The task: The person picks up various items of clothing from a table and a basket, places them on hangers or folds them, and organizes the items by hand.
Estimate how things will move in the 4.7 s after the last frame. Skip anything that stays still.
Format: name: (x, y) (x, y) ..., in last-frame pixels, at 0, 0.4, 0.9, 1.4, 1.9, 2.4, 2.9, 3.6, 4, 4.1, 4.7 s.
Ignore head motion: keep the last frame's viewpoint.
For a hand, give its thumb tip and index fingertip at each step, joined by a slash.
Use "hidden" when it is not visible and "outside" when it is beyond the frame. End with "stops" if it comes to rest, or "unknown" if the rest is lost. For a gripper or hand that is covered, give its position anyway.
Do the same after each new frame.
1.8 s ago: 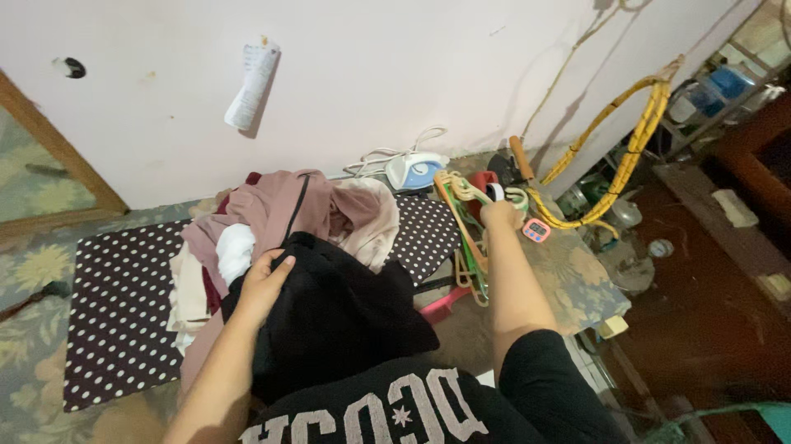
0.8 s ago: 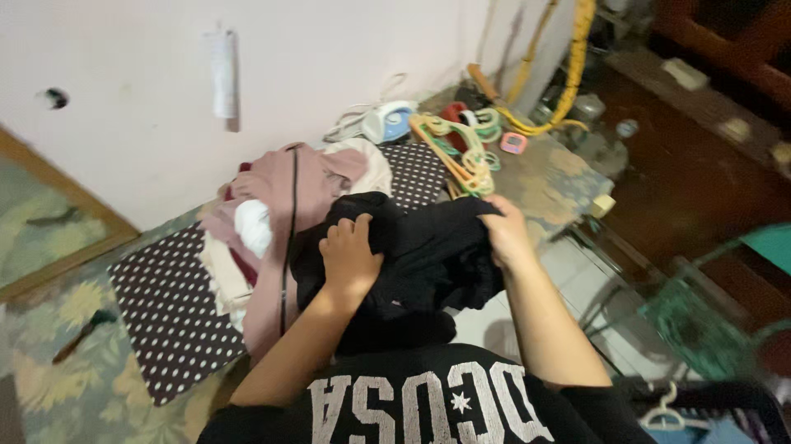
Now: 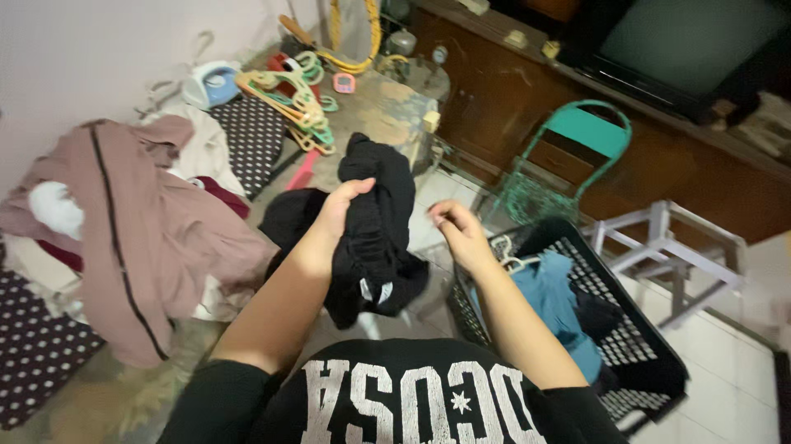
black pants: (368, 228) (435, 261) (449, 282) (466, 266) (467, 268) (436, 259) (415, 230) (442, 276) (449, 229) (479, 224) (447, 273)
left hand: (373, 185)/(397, 191) (499, 298)/(504, 276) (483, 263)/(486, 251) (469, 247)/(468, 225) (509, 297)/(521, 277) (409, 195)/(411, 198) (356, 145)/(364, 151) (410, 230)/(381, 214) (415, 250)/(395, 235) (394, 238)/(385, 228) (450, 186)/(460, 197)
right hand: (432, 223)/(427, 217) (452, 229)/(438, 229) (437, 217)/(425, 216) (441, 185)/(430, 181) (449, 231)/(441, 225) (474, 240)/(470, 236) (617, 236)/(632, 234) (470, 208)/(448, 215) (537, 188)/(504, 180) (609, 191)/(569, 177) (522, 257)/(516, 263)

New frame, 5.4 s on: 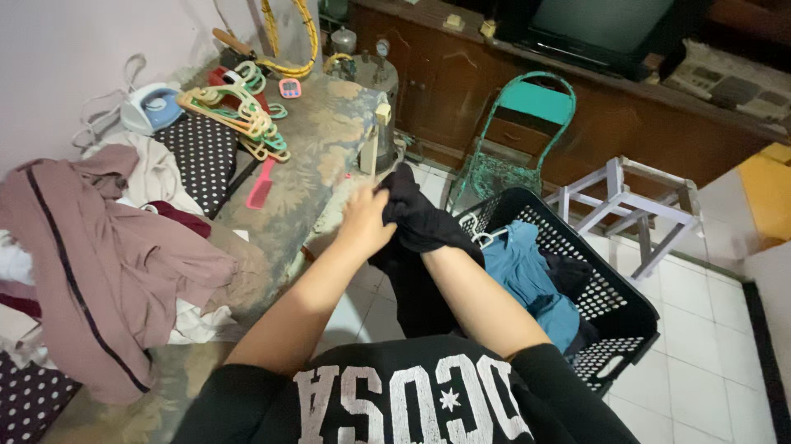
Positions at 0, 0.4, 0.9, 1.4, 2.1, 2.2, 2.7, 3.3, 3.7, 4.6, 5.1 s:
black pants: (420, 241) (400, 232) (407, 236) (395, 252) (273, 207) (271, 211) (180, 242) hidden hidden outside (238, 205)
left hand: (394, 223)/(388, 187) (439, 278)/(442, 260) (418, 227)/(415, 207) (370, 194)/(395, 205) (56, 153)/(100, 126) (66, 143)/(107, 120) (34, 163)/(55, 146) outside outside/(16, 314) (7, 291)/(27, 277) (265, 200)/(283, 197)
right hand: (377, 179)/(368, 175) (386, 195)/(377, 185) (393, 210)/(384, 194) (395, 232)/(385, 216) (576, 197)/(577, 188) (549, 198)/(556, 194) (448, 194)/(458, 180) (247, 252)/(248, 241) (222, 148)/(214, 149) (171, 236)/(168, 202) (449, 230)/(448, 224)

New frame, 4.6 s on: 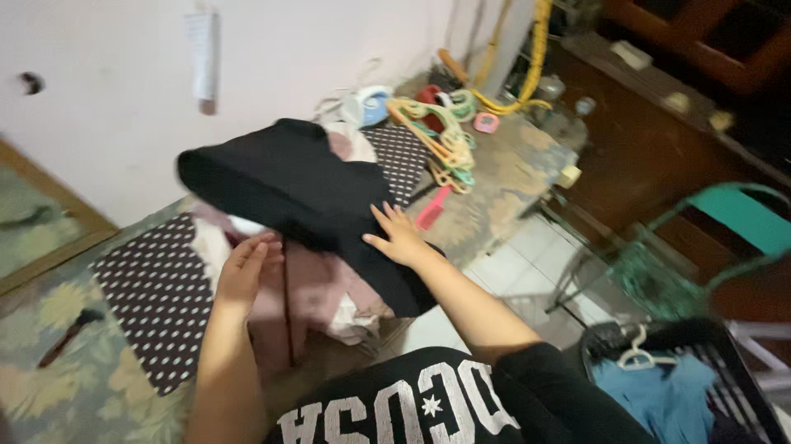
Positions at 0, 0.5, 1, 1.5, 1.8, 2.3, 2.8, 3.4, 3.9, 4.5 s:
black pants: (303, 191) (273, 154) stops
blue long-sleeved shirt: (655, 397) (655, 397) (655, 397) (655, 397) (655, 397) outside outside outside (486, 363) (417, 306)
white and pink hanger: (637, 358) (637, 358) (637, 358) (637, 358) (637, 358) (757, 443) outside (761, 411) (519, 241) (491, 152)
left hand: (263, 244)/(274, 236) (480, 255)/(491, 256) (558, 312)/(567, 316) (438, 312)/(445, 309) (422, 314)/(428, 311) (497, 304)/(503, 304) (625, 354)/(625, 333) (553, 304)/(561, 288) (306, 216)/(320, 201) (355, 220)/(359, 219)
right hand: (369, 240)/(377, 209) (632, 357)/(629, 348) (647, 421)/(637, 418) (580, 343)/(585, 353) (583, 361)/(589, 371) (697, 425)/(684, 431) outside (744, 425)/(748, 406) (548, 273)/(545, 263) (521, 196)/(514, 195)

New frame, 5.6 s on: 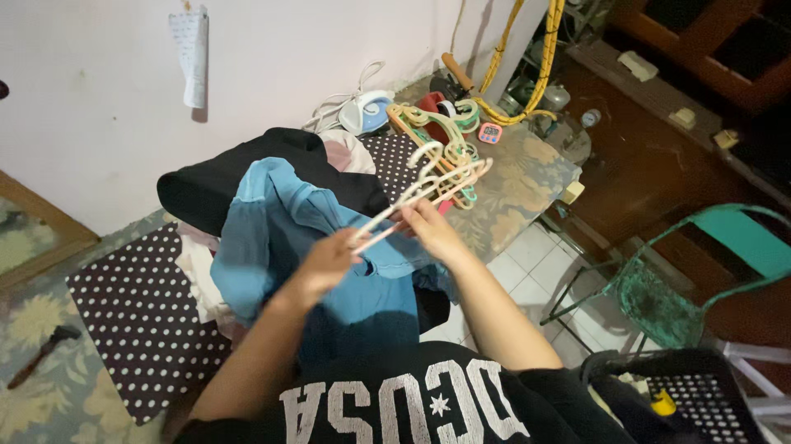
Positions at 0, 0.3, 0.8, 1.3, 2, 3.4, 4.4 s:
blue long-sleeved shirt: (315, 265) (315, 265) (368, 253) (357, 269) (353, 277) (635, 424) (624, 431)
white and pink hanger: (423, 195) (389, 214) (459, 130) (438, 137) (444, 153) stops
left hand: (356, 256)/(365, 235) (317, 251)/(333, 246) (304, 228)/(273, 242) (279, 235)/(256, 246) (331, 241)/(344, 236) (537, 335)/(550, 324) (637, 434)/(651, 417)
right hand: (409, 209)/(406, 211) (452, 215)/(457, 191) (483, 164)/(477, 165) (456, 160)/(464, 147) (374, 236)/(366, 220) (642, 391)/(617, 358) (574, 363)/(565, 349)

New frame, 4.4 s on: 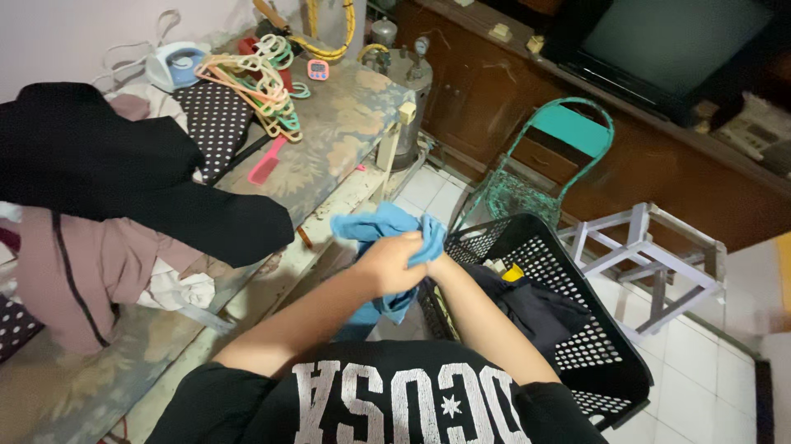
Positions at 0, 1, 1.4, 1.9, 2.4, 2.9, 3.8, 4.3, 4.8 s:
blue long-sleeved shirt: (386, 253) (356, 250) (362, 249) (401, 238) (363, 264) (386, 267) (357, 256) (376, 245) (355, 235)
left hand: (422, 264)/(432, 248) (306, 183)/(314, 190) (390, 266)/(362, 215) (319, 264)/(314, 264) (363, 215)/(372, 215) (334, 223)/(328, 199) (358, 223)/(376, 204) (341, 218)/(347, 199) (341, 172)/(370, 183)
right hand: (398, 238)/(392, 229) (386, 225)/(378, 230) (397, 207)/(388, 209) (547, 170)/(539, 170) (435, 252)/(451, 236) (443, 221)/(435, 221) (400, 237)/(415, 216) (432, 217)/(432, 218) (404, 220)/(410, 218)

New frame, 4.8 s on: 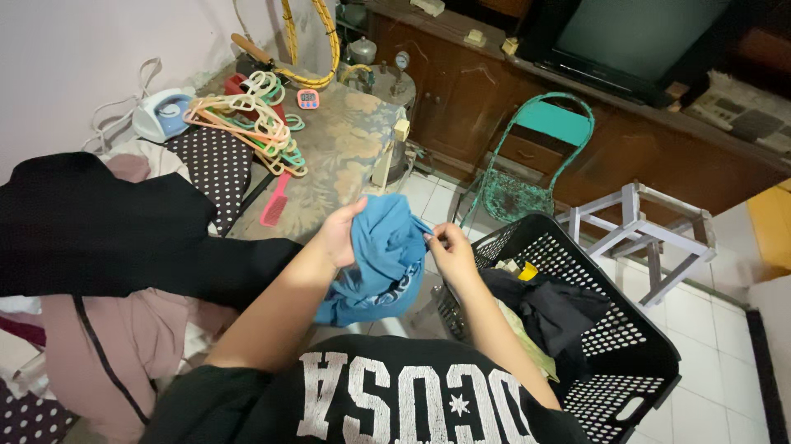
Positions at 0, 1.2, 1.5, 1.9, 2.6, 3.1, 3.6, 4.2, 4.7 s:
blue long-sleeved shirt: (383, 259) (394, 255) (396, 273) (416, 289) (424, 283) (427, 248) (420, 263) (405, 280) (375, 282)
left hand: (363, 200)/(392, 207) (408, 282)/(412, 262) (415, 274)/(423, 258) (423, 261)/(432, 255) (432, 291)/(406, 235) (375, 257)/(380, 253) (371, 268)/(368, 248) (400, 235)/(410, 229) (324, 197)/(331, 215)
right hand: (428, 237)/(433, 235) (380, 223)/(373, 212) (387, 228)/(376, 215) (413, 241)/(396, 239) (455, 259)/(448, 219) (530, 204)/(541, 174) (588, 200)/(589, 189) (429, 266)/(424, 263) (426, 300)/(431, 254)

